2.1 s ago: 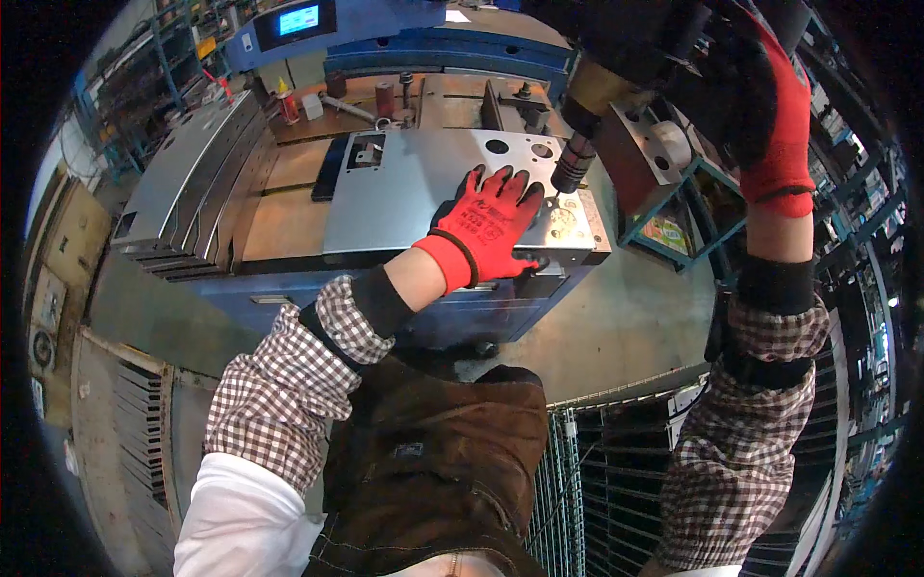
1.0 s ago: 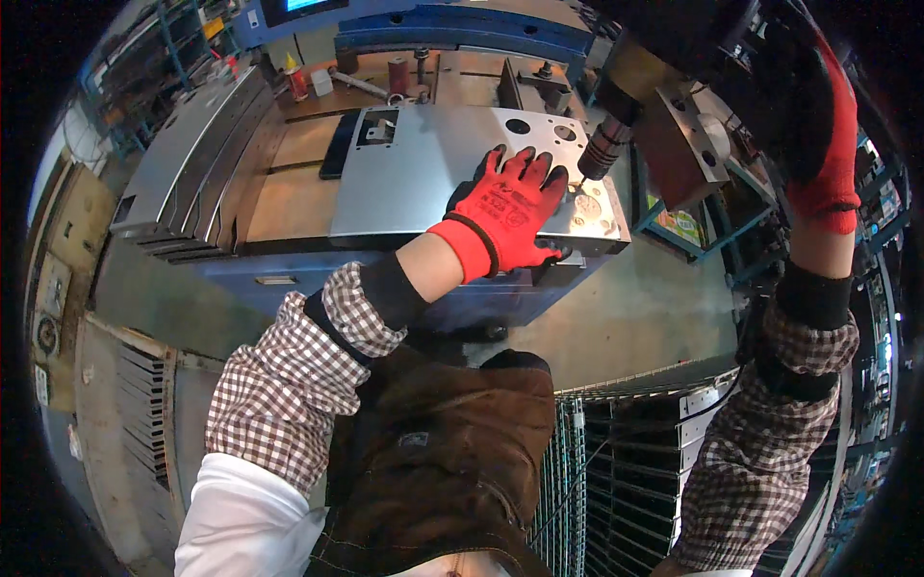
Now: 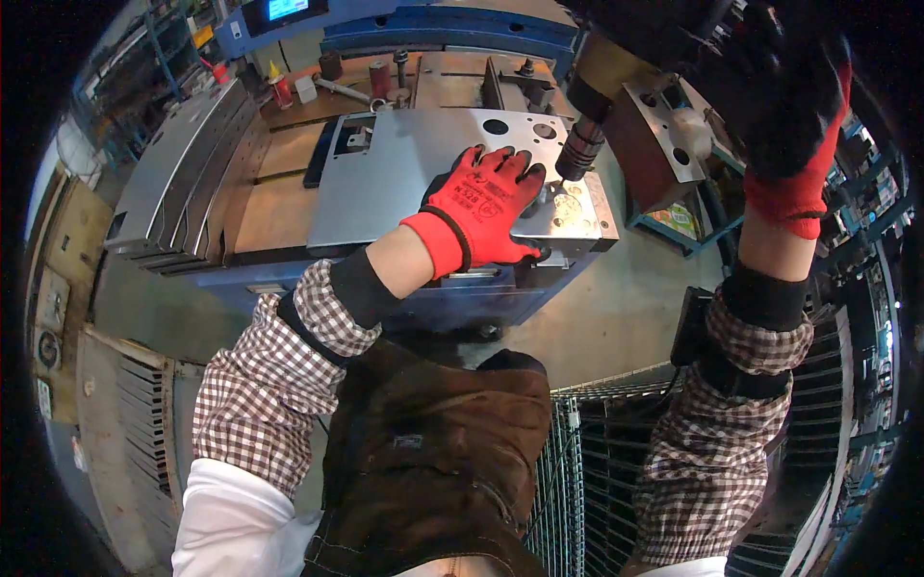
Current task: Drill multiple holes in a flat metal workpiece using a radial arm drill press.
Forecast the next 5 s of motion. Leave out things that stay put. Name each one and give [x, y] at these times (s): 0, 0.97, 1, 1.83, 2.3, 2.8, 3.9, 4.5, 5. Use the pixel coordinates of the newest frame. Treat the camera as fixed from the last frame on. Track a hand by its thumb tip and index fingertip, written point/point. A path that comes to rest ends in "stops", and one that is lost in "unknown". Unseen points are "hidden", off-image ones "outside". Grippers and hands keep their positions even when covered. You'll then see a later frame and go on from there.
black drill head with brass collar on swing arm: [635, 29] [642, 23] [643, 23] [631, 10] [631, 10] [631, 10] [631, 10] outside outside
right hand: [764, 27]/outside [773, 26]/outside [773, 26]/outside [605, 203]/[609, 186] [598, 207]/[593, 190] [596, 205]/[588, 195] [651, 222]/[649, 207] [806, 57]/[784, 16] [772, 47]/[775, 29]

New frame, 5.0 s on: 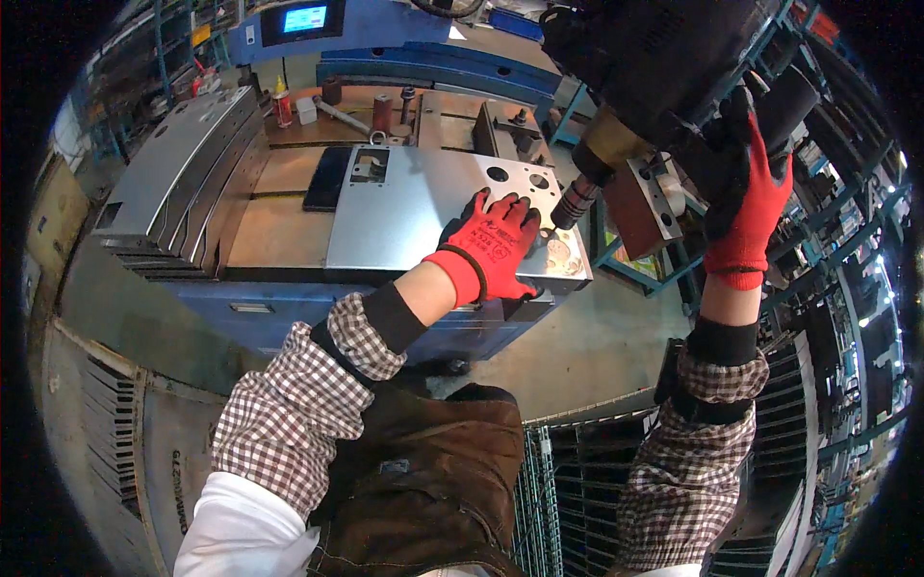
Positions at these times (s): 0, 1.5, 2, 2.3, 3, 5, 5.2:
black drill head with brass collar on swing arm: [650, 87] [666, 65] [682, 94] [677, 111] [681, 116] [679, 104] [680, 107]
right hand: [744, 124]/[749, 106] [748, 90]/[741, 64] [777, 120]/[767, 94] [787, 142]/[769, 112] [788, 161]/[773, 127] [789, 155]/[783, 108] [778, 162]/[776, 118]

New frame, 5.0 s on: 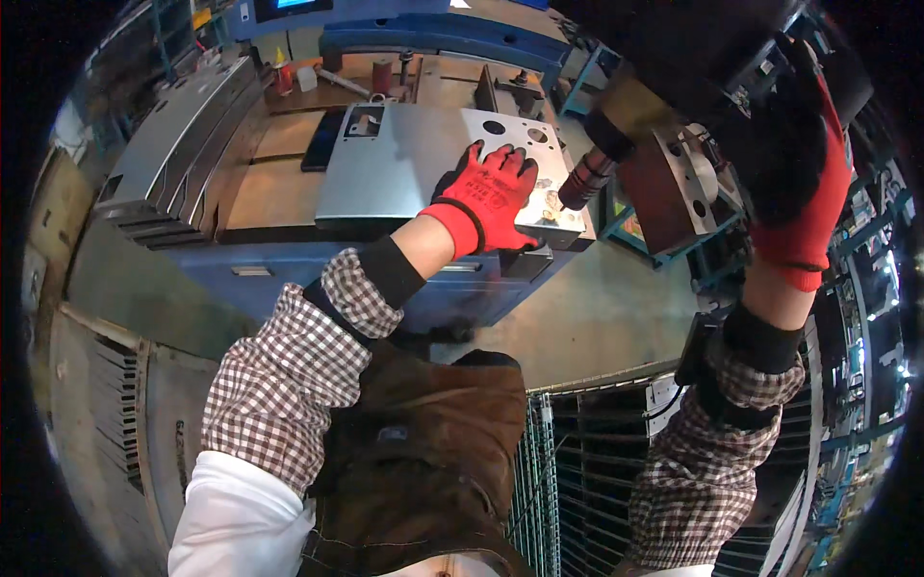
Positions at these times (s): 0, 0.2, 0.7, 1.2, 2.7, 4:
black drill head with brass collar on swing arm: [676, 50] [677, 55] [681, 63] [676, 70] [675, 67] [685, 70]
right hand: [795, 104]/[787, 57] [784, 111]/[780, 68] [790, 116]/[784, 73] [795, 127]/[788, 85] [789, 93]/[777, 63] [620, 218]/[614, 200]

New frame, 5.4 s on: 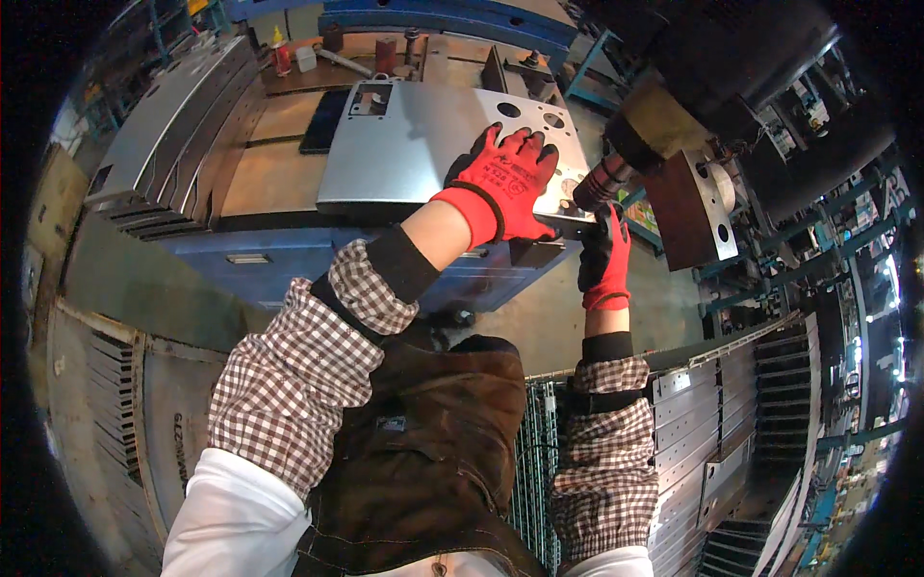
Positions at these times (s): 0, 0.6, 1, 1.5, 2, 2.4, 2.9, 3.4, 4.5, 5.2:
black drill head with brass collar on swing arm: [713, 72] [713, 72] [713, 72] [714, 67] [715, 62] [716, 60] [734, 33] [762, 6] hidden hidden
flanged steel panel with holes: [450, 147] [448, 149] [445, 151] [451, 149] [451, 147] [451, 146] [452, 150] [466, 150] [280, 30] [310, 219]
right hand: [588, 217]/[598, 194] [594, 211]/[588, 202] [740, 212]/[734, 192] [838, 181]/[837, 132] [832, 172]/[828, 129] [835, 174]/[821, 134] [858, 137]/[841, 99] [855, 103]/[844, 90] unknown

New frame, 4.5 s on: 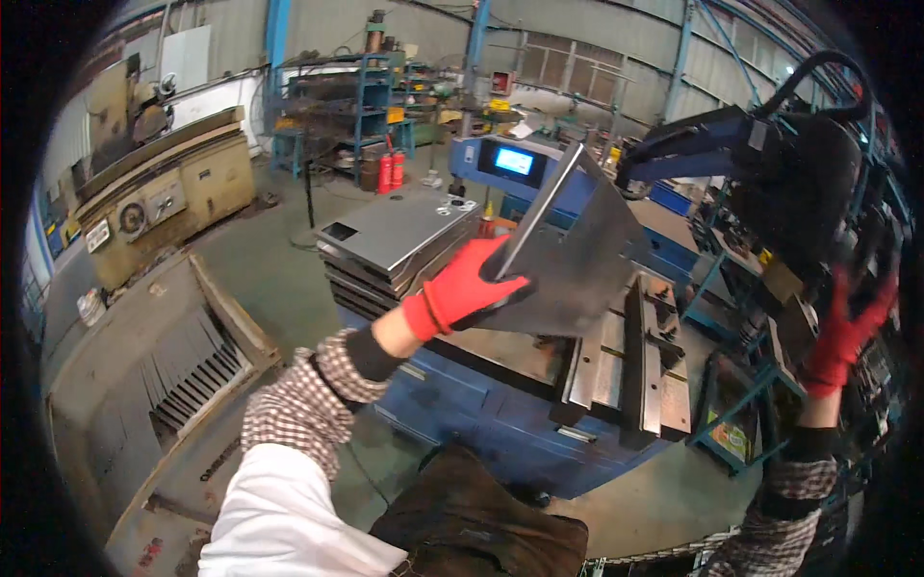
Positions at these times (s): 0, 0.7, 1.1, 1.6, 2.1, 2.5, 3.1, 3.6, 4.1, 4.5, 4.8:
flanged steel panel with holes: [570, 252] [523, 362] [530, 328] [427, 190] [405, 199] [410, 207] [410, 209] [414, 218] stops
left hand: [526, 286]/[527, 250] [440, 374]/[464, 328] [442, 368]/[478, 352] [355, 242]/[371, 235] [361, 214]/[364, 217] [357, 216]/[369, 227] [399, 266]/[393, 232] [396, 259]/[391, 231] [490, 439]/[513, 422] [538, 514]/[565, 505] [563, 532]/[589, 525]
right hand: [814, 278]/[852, 233] [603, 366]/[599, 329] [602, 337]/[599, 322] [620, 356]/[657, 286] [714, 451]/[756, 417] [726, 467]/[758, 437] [765, 509]/[785, 482] outside unknown

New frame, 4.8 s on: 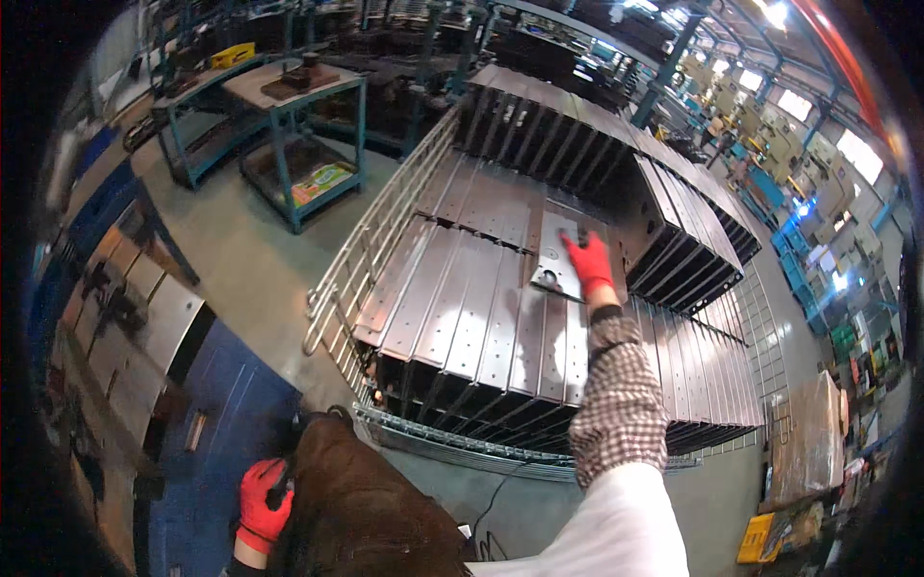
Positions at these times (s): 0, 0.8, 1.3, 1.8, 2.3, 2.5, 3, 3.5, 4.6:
flanged steel panel with holes: [575, 252] [610, 215] hidden [197, 418] [198, 505] [203, 511] [182, 501] [177, 505] [145, 429]
left hand: [289, 495]/[281, 466] [296, 483]/[290, 453] [297, 414]/[287, 343] [202, 479]/[170, 419] [218, 547]/[163, 509] [220, 552]/[167, 513] [194, 554]/[142, 506] [184, 563]/[134, 513] [141, 476]/[107, 437]
right hand: [560, 237]/[579, 233] [615, 202]/[609, 198] [682, 348]/[660, 294] [402, 430]/[379, 408] [314, 418]/[300, 398] [286, 441]/[274, 383] [191, 383]/[183, 315] [150, 315]/[159, 280] [173, 434]/[137, 403]

